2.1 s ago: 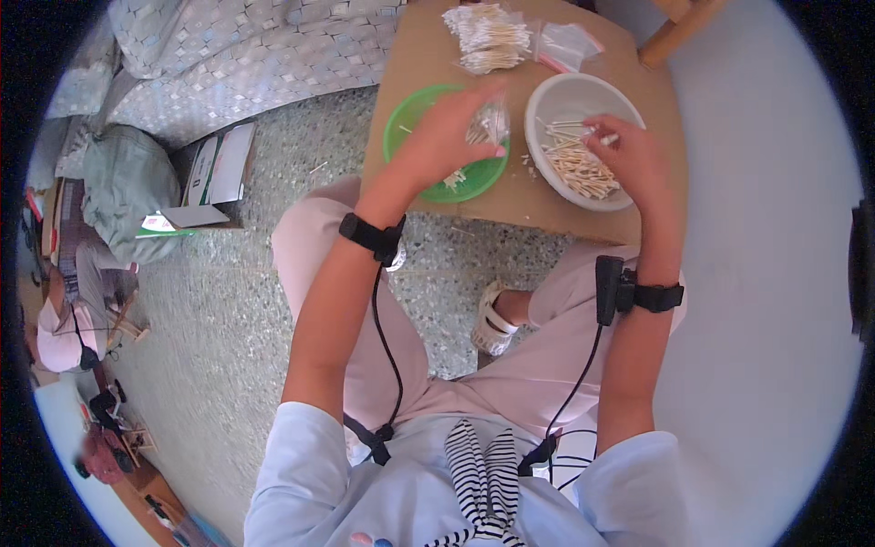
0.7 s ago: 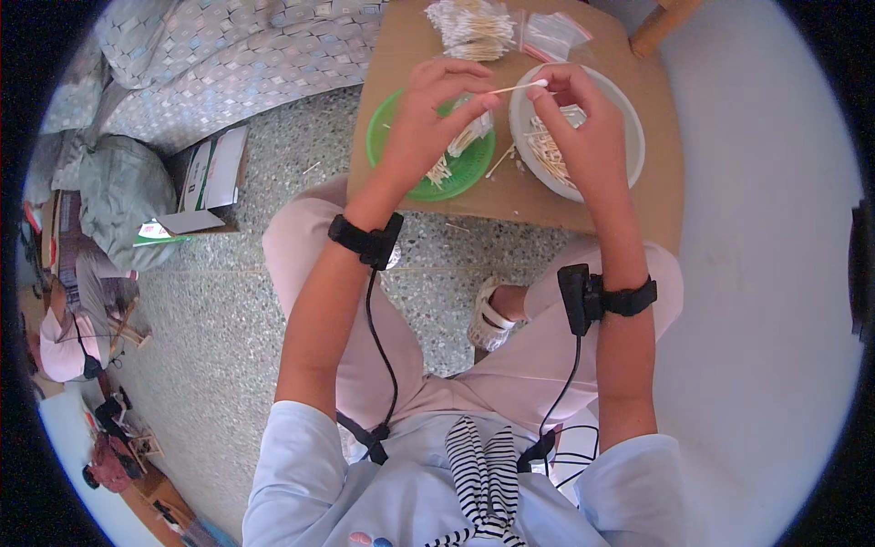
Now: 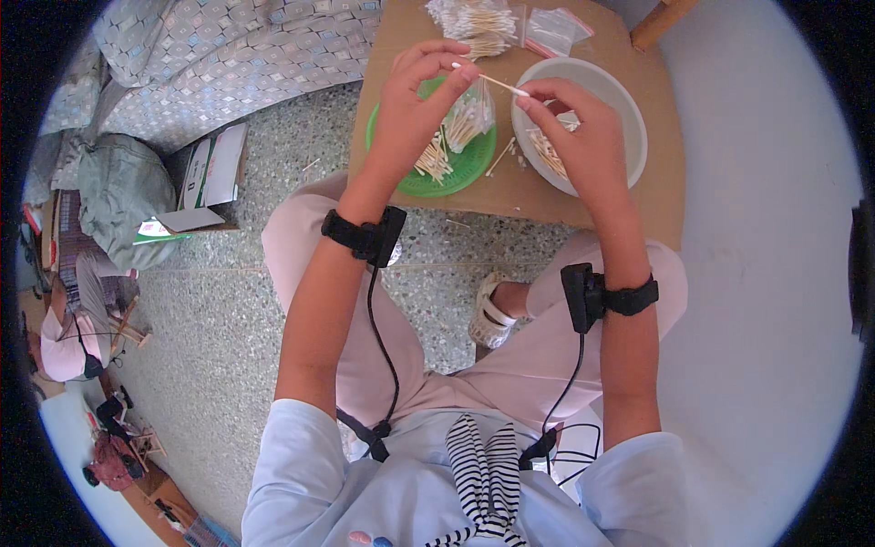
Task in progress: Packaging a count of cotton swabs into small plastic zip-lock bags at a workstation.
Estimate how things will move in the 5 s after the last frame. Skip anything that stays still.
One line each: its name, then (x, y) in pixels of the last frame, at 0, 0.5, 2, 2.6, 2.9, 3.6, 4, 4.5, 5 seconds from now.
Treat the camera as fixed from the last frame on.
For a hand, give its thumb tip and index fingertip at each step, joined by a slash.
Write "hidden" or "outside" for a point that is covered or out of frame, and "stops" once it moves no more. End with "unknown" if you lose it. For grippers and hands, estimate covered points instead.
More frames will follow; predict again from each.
small zip-lock bag of cotton swabs: (469, 119) (469, 119) (475, 117) (467, 117) (465, 115) (454, 114) (450, 116) (459, 122) (459, 122)
wooden cotton swab: (491, 79) (501, 79) (500, 103) hidden hidden hidden hidden hidden hidden
wooden cotton swab: (500, 156) (500, 156) (500, 156) (500, 156) (500, 156) (496, 164) (513, 151) (535, 94) (490, 82)
left hand: (465, 76)/(466, 75) (475, 89)/(476, 79) (501, 149)/(491, 83) (488, 149)/(482, 72) (474, 138)/(461, 69) (467, 151)/(463, 86) (456, 136)/(450, 79) (437, 129)/(436, 83) (427, 79)/(426, 50)
right hand: (522, 107)/(526, 96) (538, 96)/(536, 78) (521, 98)/(520, 84) (528, 101)/(532, 98) (513, 148)/(513, 139) (509, 157)/(505, 149) (525, 154)/(525, 145) (525, 110)/(529, 102) (502, 79)/(497, 82)

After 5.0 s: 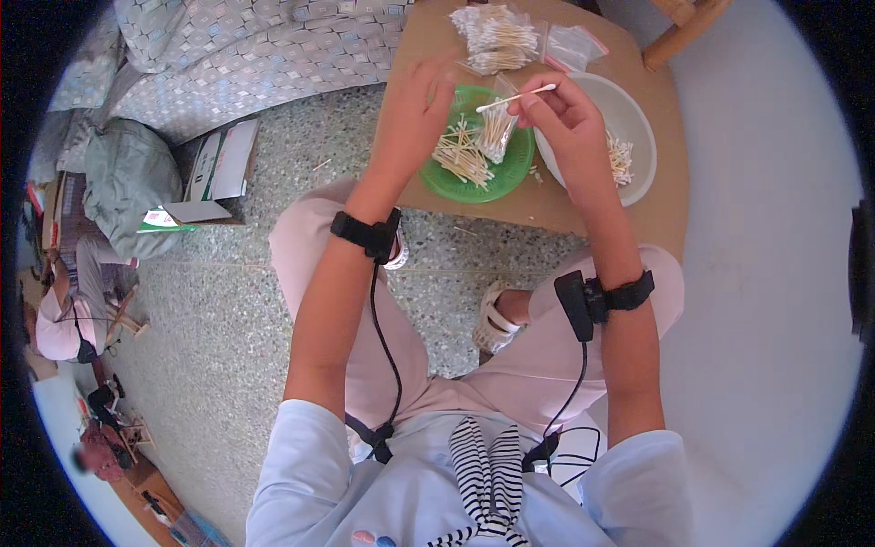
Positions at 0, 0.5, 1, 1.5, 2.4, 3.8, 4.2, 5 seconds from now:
wooden cotton swab: (515, 97) (515, 104) (494, 118) (512, 93) (536, 98) hidden hidden hidden
left hand: (450, 89)/(450, 60) (497, 115)/(505, 109) (482, 102)/(481, 90) (485, 106)/(484, 91) (502, 134)/(488, 101) (499, 139)/(494, 107) (501, 127)/(490, 82) (513, 138)/(512, 116)
right hand: (527, 95)/(521, 96) (512, 112)/(517, 107) (502, 132)/(507, 129) (540, 98)/(533, 98) (558, 92)/(560, 91) (575, 106)/(568, 90) (568, 153)/(567, 146) (530, 104)/(531, 99)

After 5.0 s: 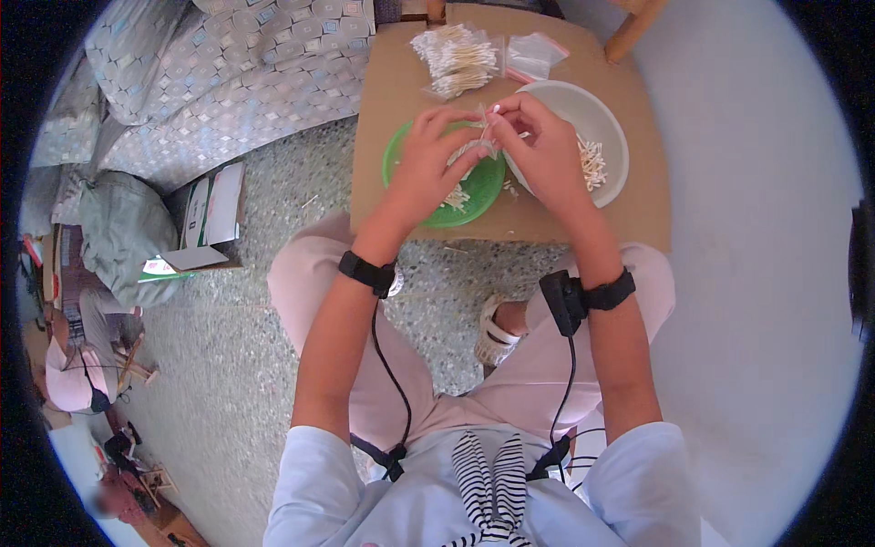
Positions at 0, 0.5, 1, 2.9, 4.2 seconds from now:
small zip-lock bag of cotton swabs: (474, 144) (468, 147) (468, 147) (474, 136) (459, 110)
wooden cotton swab: (489, 120) (455, 118) (466, 110) hidden hidden
left hand: (483, 155)/(480, 133) (442, 121)/(439, 116) (440, 124)/(441, 113) (470, 129)/(478, 102) (462, 130)/(458, 104)
right hand: (493, 119)/(495, 114) (481, 136)/(488, 134) (493, 116)/(487, 111) (499, 120)/(496, 96) (463, 145)/(475, 115)

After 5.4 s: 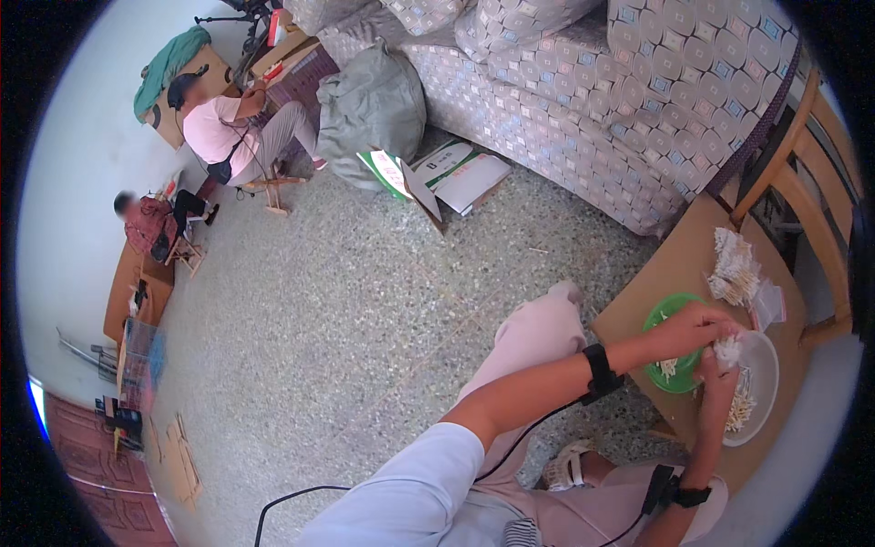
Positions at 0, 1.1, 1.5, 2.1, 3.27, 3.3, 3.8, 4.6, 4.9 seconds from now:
small zip-lock bag of cotton swabs: (727, 351) (710, 339) (703, 342) (707, 349) (699, 325) (699, 324) (699, 318) (700, 349) (704, 345)
left hand: (730, 334)/(731, 341) (710, 321)/(710, 321) (709, 325)/(709, 322) (710, 344)/(714, 332) (713, 297)/(712, 303) (713, 296)/(713, 302) (711, 288)/(712, 288) (713, 334)/(714, 330) (717, 329)/(715, 325)
right hand: (704, 358)/(713, 345) (720, 350)/(724, 347) (715, 347)/(720, 344) (715, 349)/(722, 344) (707, 350)/(715, 351) (707, 349)/(714, 351) (701, 349)/(710, 353) (710, 348)/(714, 346) (712, 346)/(720, 344)

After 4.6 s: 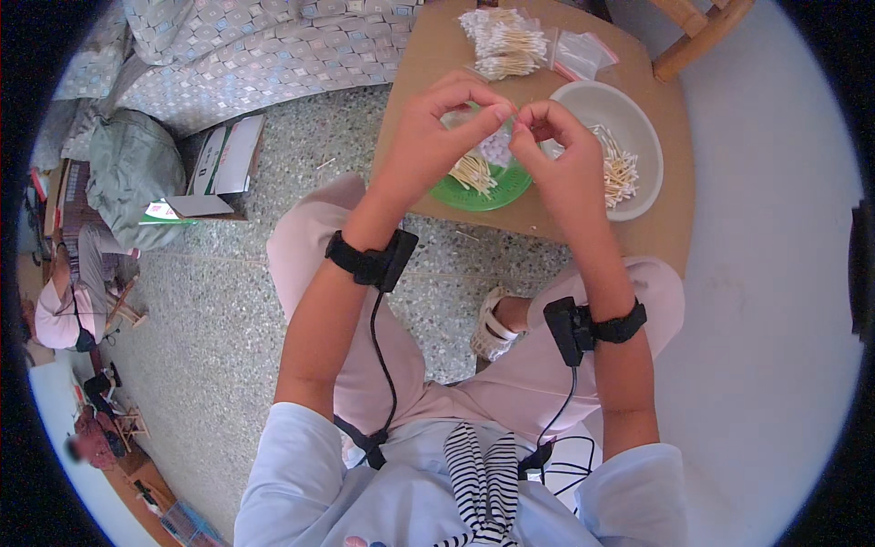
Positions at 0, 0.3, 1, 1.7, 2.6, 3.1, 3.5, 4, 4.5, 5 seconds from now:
small zip-lock bag of cotton swabs: (498, 142) (499, 135) (496, 127) (485, 115) (489, 125) (519, 129) (515, 134) (517, 132) (507, 139) (511, 140)
left hand: (500, 117)/(502, 112) (501, 108)/(499, 105) (487, 91)/(488, 89) (472, 74)/(471, 70) (490, 97)/(499, 96) (526, 131)/(517, 110) (515, 130)/(513, 120) (514, 130)/(506, 117) (502, 134)/(503, 116) (510, 143)/(513, 116)
right hand: (511, 133)/(518, 128) (511, 130)/(522, 122) (515, 127)/(523, 123) (509, 132)/(520, 126) (510, 133)/(514, 127) (533, 119)/(523, 121) (530, 121)/(520, 121) (532, 124)/(523, 124) (516, 129)/(509, 127) (522, 125)/(514, 124)

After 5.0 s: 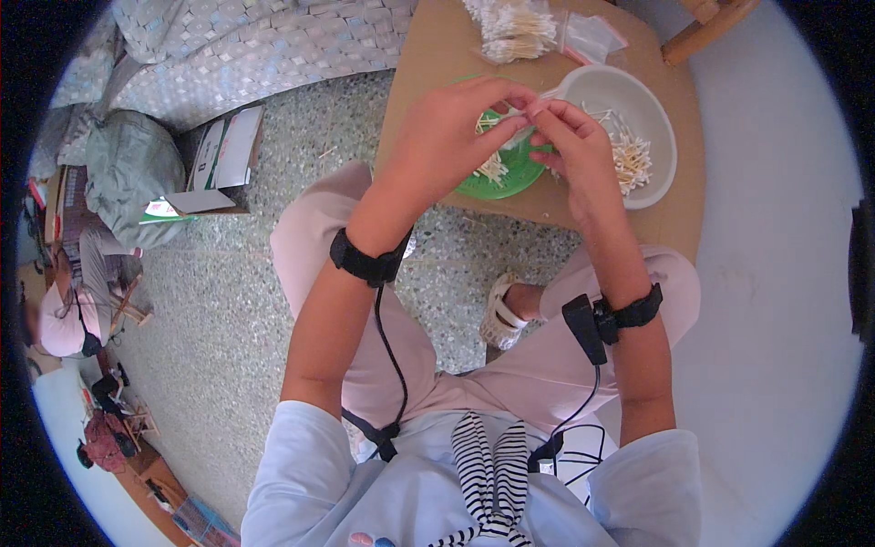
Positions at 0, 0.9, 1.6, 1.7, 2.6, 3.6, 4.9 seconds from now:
small zip-lock bag of cotton swabs: (522, 126) (520, 132) (518, 129) (519, 128) (529, 115) (536, 121) (492, 34)
left hand: (522, 129)/(524, 101) (524, 120)/(516, 100) (522, 111)/(516, 96) (522, 117)/(517, 99) (514, 102)/(502, 92) (507, 96)/(505, 103) (472, 48)/(484, 16)
right hand: (534, 111)/(524, 109) (539, 107)/(526, 112) (540, 106)/(529, 107) (541, 104)/(525, 105) (532, 109)/(528, 111) (524, 117)/(549, 88) (543, 129)/(547, 115)

